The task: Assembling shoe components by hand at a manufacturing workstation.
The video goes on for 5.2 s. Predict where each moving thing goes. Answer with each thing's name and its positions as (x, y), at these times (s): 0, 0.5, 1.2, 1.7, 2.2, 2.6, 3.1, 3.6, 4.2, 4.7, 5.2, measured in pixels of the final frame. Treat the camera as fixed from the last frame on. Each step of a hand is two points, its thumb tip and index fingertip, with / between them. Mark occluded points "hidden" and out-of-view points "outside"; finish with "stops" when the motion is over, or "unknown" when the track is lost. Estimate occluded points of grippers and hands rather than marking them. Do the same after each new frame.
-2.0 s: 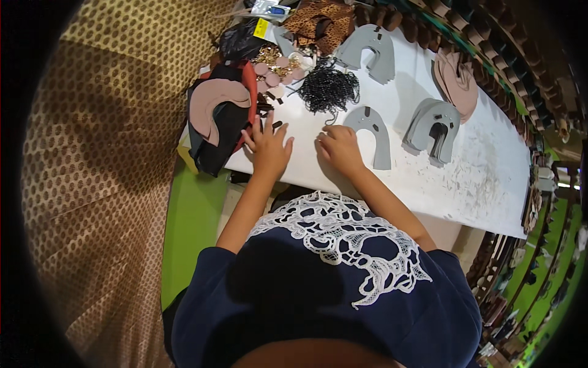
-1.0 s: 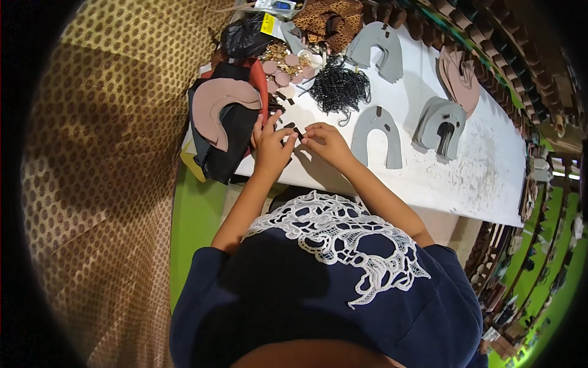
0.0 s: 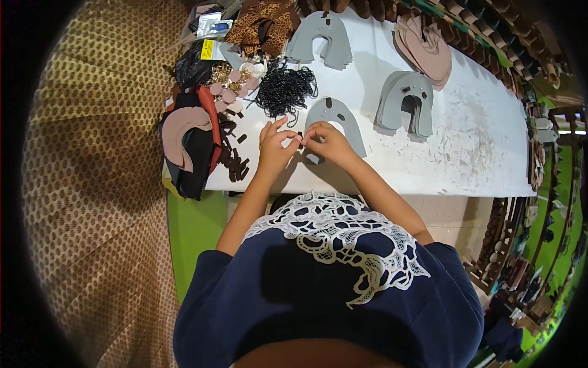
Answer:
small dark brown strip: (300, 139) (316, 136) (315, 134) (312, 134) (311, 134) (315, 135) (319, 132) (314, 119) (315, 122) (321, 121) (321, 119)
left hand: (298, 139)/(297, 136) (313, 138)/(315, 137) (310, 133)/(319, 133) (310, 135)/(314, 139) (311, 135)/(311, 136) (316, 140)/(314, 138) (316, 134)/(314, 132) (316, 121)/(313, 120) (316, 120)/(313, 120) (320, 131)/(320, 121) (320, 132)/(319, 119)
right hand: (304, 143)/(306, 139) (320, 136)/(318, 134) (319, 131)/(314, 132) (317, 131)/(312, 133) (316, 133)/(315, 129) (317, 134)/(317, 132) (324, 133)/(324, 130) (338, 124)/(337, 117) (337, 115)/(338, 102) (325, 120)/(330, 109) (320, 119)/(329, 109)

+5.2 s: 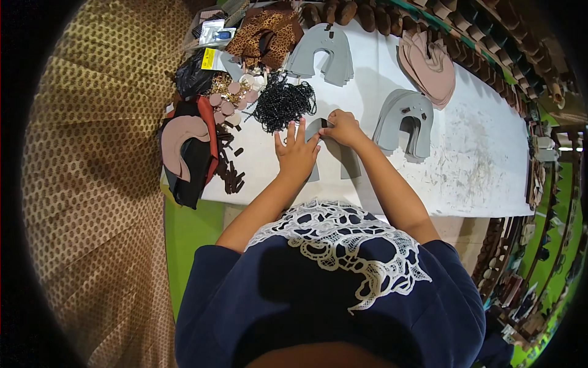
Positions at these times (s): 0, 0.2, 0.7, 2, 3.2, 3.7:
right hand: (318, 135)/(328, 124) (318, 132)/(328, 123) (322, 115)/(331, 123) (325, 130)/(324, 128) (327, 125)/(329, 122) (318, 122)/(325, 118)

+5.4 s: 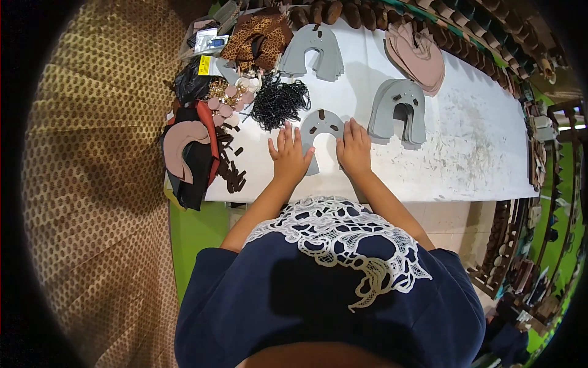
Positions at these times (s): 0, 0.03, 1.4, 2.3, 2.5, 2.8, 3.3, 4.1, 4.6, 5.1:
grey U-shaped shoe upper: (322, 124) (323, 124) (409, 96) stops
grey U-shaped shoe upper: (314, 40) (314, 40) (314, 40) (314, 40) (314, 40) (314, 40) (314, 42) (320, 93) (327, 129) (325, 129)
small dark brown strip: (312, 131) (312, 131) (395, 97) stops
left hand: (311, 149)/(302, 131) (310, 149)/(300, 131) (386, 109)/(386, 85) (391, 117)/(386, 88) (373, 111)/(362, 86) (328, 94)/(322, 84) (278, 73)/(282, 71) (298, 115)/(299, 110) (319, 163)/(315, 141) (322, 156)/(311, 133)
right hand: (342, 139)/(346, 124) (342, 138)/(346, 123) (412, 111)/(420, 97) (399, 114)/(411, 93) (396, 120)/(405, 99) (360, 111)/(358, 97) (338, 83)/(334, 79) (348, 127)/(348, 122) (341, 165)/(339, 150) (329, 160)/(339, 135)

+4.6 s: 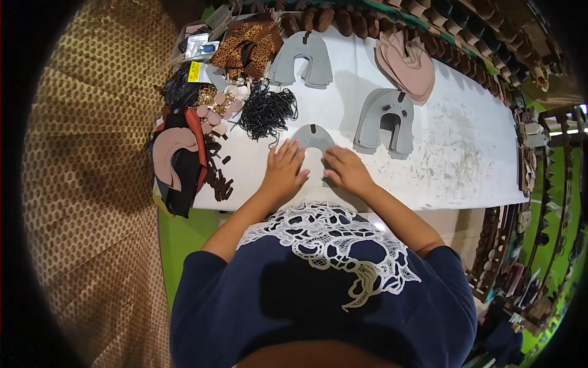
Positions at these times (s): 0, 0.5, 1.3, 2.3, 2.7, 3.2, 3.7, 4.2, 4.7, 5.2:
small dark brown strip: hidden hidden (222, 171) (252, 160) (290, 161) (314, 159) (320, 144) stops
left hand: (305, 172)/(302, 151) (309, 165)/(299, 142) (229, 178)/(226, 173) (246, 168)/(245, 162) (286, 164)/(284, 162) (311, 159)/(309, 155) (310, 143)/(305, 123) (310, 141)/(305, 131) (314, 144)/(310, 136) (317, 148)/(314, 142)
right hand: (327, 175)/(325, 159) (316, 169)/(326, 144) (247, 172)/(241, 167) (260, 164)/(259, 158) (295, 167)/(294, 163) (319, 161)/(320, 158) (324, 146)/(327, 146) (324, 148)/(324, 144) (324, 150)/(322, 145) (325, 158)/(325, 149)

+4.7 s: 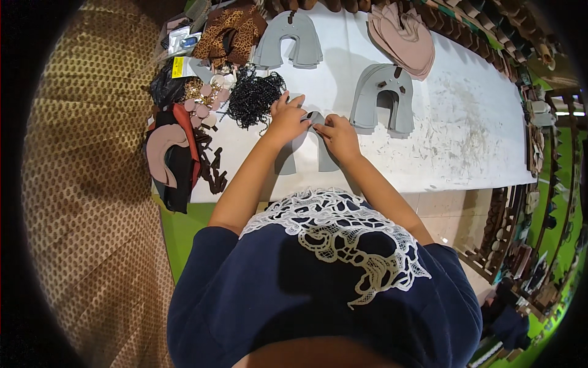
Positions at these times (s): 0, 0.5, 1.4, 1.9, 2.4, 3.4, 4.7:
left hand: (308, 126)/(303, 119) (311, 131)/(308, 125) (307, 125)/(307, 122) (305, 123)/(304, 123) (307, 117)/(300, 116) (303, 121)/(303, 106) (220, 166)/(216, 155)
right hand: (319, 132)/(316, 127) (320, 140)/(320, 131) (322, 147)/(323, 134) (321, 148)/(323, 134) (321, 146)/(319, 132) (322, 145)/(320, 131) (230, 160)/(224, 154)

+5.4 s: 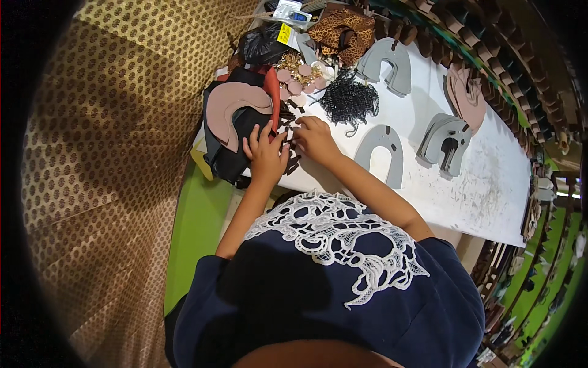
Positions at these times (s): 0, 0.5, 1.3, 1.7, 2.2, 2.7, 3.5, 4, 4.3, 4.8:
small dark brown strip: (290, 141) (326, 144) (372, 156) (366, 143) (367, 138) (368, 139) (372, 139) (371, 138) (370, 140) (367, 141)
left hand: (286, 146)/(284, 135) (323, 147)/(320, 143) (370, 160)/(367, 156) (362, 144)/(360, 141) (364, 139)/(363, 136) (365, 150)/(368, 141) (367, 154)/(370, 139) stops
right hand: (297, 143)/(296, 136) (330, 148)/(332, 144) (376, 158)/(376, 152) (383, 152)/(383, 144) (385, 152)/(385, 144) (377, 137)/(383, 130) (369, 140)/(375, 130) (370, 133)/(376, 132) (373, 131)/(373, 131) (373, 134)/(370, 134)

